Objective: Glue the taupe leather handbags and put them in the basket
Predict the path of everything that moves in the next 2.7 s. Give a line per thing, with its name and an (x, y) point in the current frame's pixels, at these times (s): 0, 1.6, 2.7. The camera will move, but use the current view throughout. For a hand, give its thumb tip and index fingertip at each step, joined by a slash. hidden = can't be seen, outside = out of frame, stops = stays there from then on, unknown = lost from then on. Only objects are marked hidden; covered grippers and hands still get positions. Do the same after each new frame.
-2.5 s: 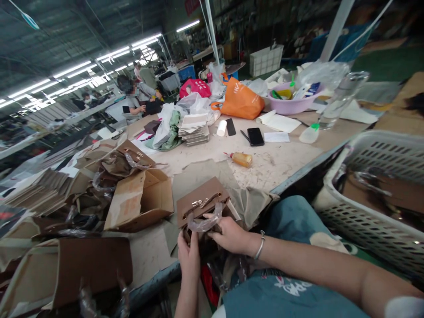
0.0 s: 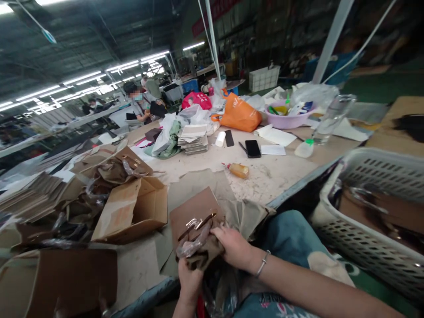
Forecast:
taupe leather handbag with wrapped handles: (197, 231) (202, 236) (208, 238)
right hand: (220, 247)/(212, 237) (239, 272)/(219, 241) (232, 284)/(230, 280)

